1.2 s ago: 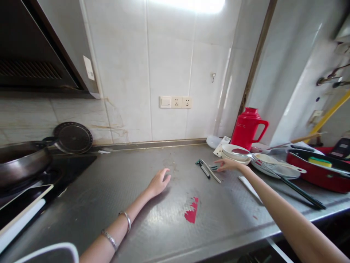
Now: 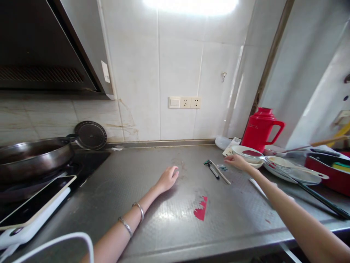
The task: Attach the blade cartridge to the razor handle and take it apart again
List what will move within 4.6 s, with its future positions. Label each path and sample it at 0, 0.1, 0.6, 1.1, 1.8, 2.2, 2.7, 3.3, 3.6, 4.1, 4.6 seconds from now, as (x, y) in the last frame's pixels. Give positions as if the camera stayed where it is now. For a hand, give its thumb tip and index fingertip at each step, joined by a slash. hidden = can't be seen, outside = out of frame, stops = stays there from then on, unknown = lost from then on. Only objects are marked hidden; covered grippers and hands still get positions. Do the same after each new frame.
black and silver razor: (212, 170) (212, 170) (212, 170) (212, 170) (212, 170) (212, 170) (212, 170) (212, 170) (212, 169) (191, 159) (179, 166)
left hand: (178, 172)/(180, 170) (176, 171)/(178, 169) (147, 171)/(148, 169) (142, 173)/(142, 169) (143, 174)/(143, 170) (143, 175)/(144, 170) (142, 174)/(143, 170) (142, 174)/(143, 170) (142, 172)/(143, 170) (178, 162)/(178, 166) (180, 165)/(179, 172)
right hand: (225, 161)/(225, 160) (221, 161)/(220, 161) (197, 168)/(195, 166) (195, 172)/(193, 171) (195, 172)/(193, 170) (196, 172)/(193, 170) (209, 165)/(205, 160) (218, 174)/(216, 173) (217, 174)/(216, 174) (195, 165)/(192, 161) (183, 173)/(181, 172)

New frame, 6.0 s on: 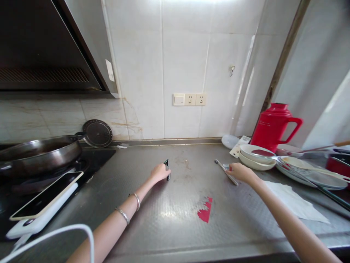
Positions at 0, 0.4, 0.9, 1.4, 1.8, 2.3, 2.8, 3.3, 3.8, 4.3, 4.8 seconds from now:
clear plastic blade cartridge case: (226, 166) (226, 166) (226, 166) (226, 166) (226, 166) (226, 166) (230, 166) (228, 167) (189, 165) (180, 169) (180, 168)
white toothbrush: (226, 171) (225, 170) (182, 171) (174, 171) stops
right hand: (227, 171)/(230, 174) (224, 173)/(228, 177) (183, 173)/(185, 177) (172, 172)/(176, 174) (194, 162)/(193, 163) (229, 171)/(231, 162) (231, 171)/(229, 161) (230, 169)/(227, 162) (192, 169)/(190, 162) (182, 172)/(181, 165) (186, 166)/(186, 161)

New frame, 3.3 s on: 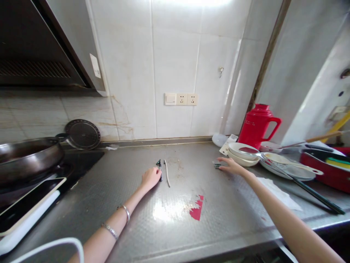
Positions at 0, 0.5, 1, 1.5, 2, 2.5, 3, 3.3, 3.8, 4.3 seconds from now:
clear plastic blade cartridge case: (218, 165) (180, 166) (172, 169) stops
black and silver razor: (160, 169) (160, 170) (160, 171) (160, 171) (160, 172) (160, 172) (160, 172) (160, 172) (160, 172) (148, 165)
left hand: (160, 170)/(159, 176) (159, 171)/(158, 176) (159, 172)/(159, 176) (158, 171)/(158, 177) (138, 164)/(134, 162) (138, 167)/(136, 164) (141, 165)/(141, 165) (159, 167)/(157, 169) (161, 166)/(160, 168) (151, 159)/(152, 163)
right hand: (220, 167)/(217, 161) (184, 169)/(182, 162) (174, 172)/(173, 165) (178, 166)/(178, 161) (194, 164)/(193, 161) stops

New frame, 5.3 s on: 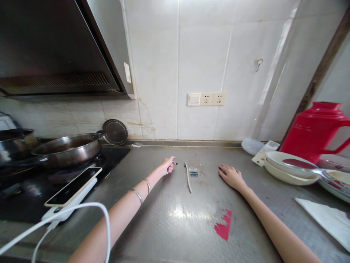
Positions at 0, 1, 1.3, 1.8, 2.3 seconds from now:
black and silver razor: (171, 165) (175, 165) (178, 168) (179, 166) (182, 168)
white toothbrush: (188, 178) (188, 178) (188, 176) (195, 157) (199, 160)
left hand: (174, 157)/(175, 163) (179, 162)/(179, 160) (183, 164)/(181, 163) (185, 164)/(181, 163) (188, 169)/(183, 167)
right hand: (220, 171)/(218, 168) (206, 166)/(207, 168) (185, 177)/(190, 179) (201, 164)/(198, 166) (203, 162)/(199, 159)

